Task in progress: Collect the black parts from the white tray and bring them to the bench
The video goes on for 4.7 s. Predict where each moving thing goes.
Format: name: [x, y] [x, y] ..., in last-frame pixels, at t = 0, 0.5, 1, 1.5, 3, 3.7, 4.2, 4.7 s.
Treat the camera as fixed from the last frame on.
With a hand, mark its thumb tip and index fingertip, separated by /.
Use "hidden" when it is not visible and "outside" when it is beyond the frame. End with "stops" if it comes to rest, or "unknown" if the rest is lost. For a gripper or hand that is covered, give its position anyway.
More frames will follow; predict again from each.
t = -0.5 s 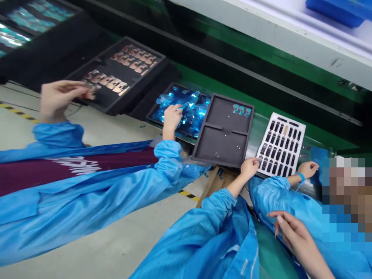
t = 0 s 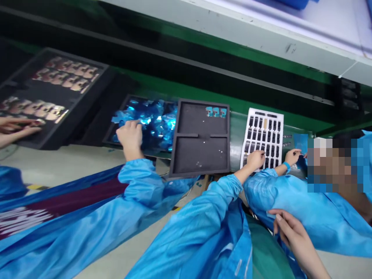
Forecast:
bunch of black parts: hidden hidden hidden [275, 157] [289, 195] [292, 192] [267, 155] [245, 161]
metal tweezers: [277, 221] [279, 219] [280, 218] [294, 201] hidden hidden [273, 166] hidden
left hand: [266, 158]/[264, 153] [274, 152]/[270, 148] [278, 151]/[274, 147] [277, 159]/[276, 153] unknown
right hand: [276, 215]/[268, 217] [281, 211]/[270, 215] [282, 209]/[272, 215] [287, 196]/[281, 190] [287, 204]/[278, 207] [291, 201]/[282, 208] [265, 168]/[268, 168] [274, 140]/[277, 136]

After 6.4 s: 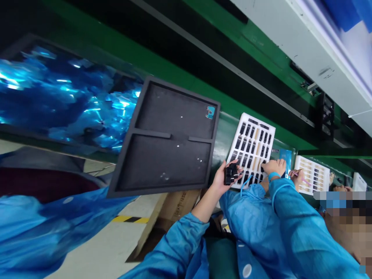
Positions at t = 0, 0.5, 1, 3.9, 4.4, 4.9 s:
bunch of black parts: [231, 173] [239, 167] [230, 170] [224, 169] [224, 175] [228, 176]
left hand: [227, 160]/[237, 160] [233, 155]/[244, 155] [225, 158]/[236, 156] [214, 158]/[230, 155] [214, 163]/[228, 160] [220, 163]/[234, 161]
right hand: [267, 163]/[271, 160] [261, 160]/[264, 158] [267, 154]/[270, 152] [251, 177]/[253, 173] [260, 181]/[261, 178] [255, 176]/[257, 173]

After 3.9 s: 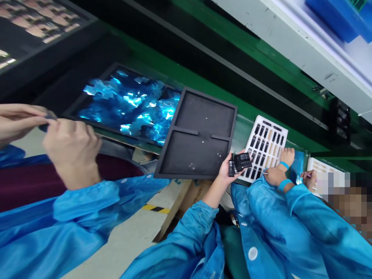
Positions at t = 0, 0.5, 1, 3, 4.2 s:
bunch of black parts: [239, 163] [239, 168] [243, 169] [244, 179] outside
left hand: [231, 152]/[244, 150] [231, 157]/[243, 155] [236, 157]/[248, 156] [238, 163]/[252, 163] unknown
right hand: [263, 172]/[264, 169] [271, 177]/[272, 175] [266, 172]/[268, 169] [281, 173]/[285, 170] outside

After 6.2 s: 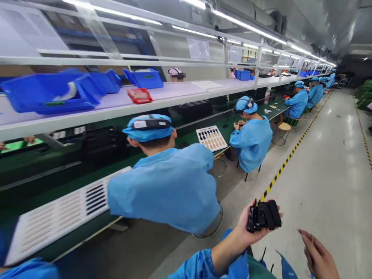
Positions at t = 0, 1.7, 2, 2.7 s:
bunch of black parts: [264, 216] [272, 113] [267, 107] [262, 107]
metal tweezers: [306, 236] [277, 112] [270, 108] [264, 110]
left hand: [256, 196]/[271, 200] [268, 112]/[273, 113] [265, 106]/[268, 107] [262, 106]/[261, 107]
right hand: [302, 232]/[298, 233] [276, 111]/[276, 113] [269, 107]/[268, 108] [263, 109]/[263, 111]

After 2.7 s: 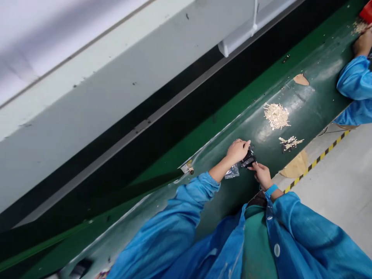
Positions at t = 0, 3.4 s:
bunch of black parts: [248, 158] [263, 143]
metal tweezers: [255, 164] [307, 134]
left hand: [251, 145]/[249, 142] [301, 132]/[299, 136]
right hand: [252, 163]/[251, 164] [307, 134]/[306, 138]

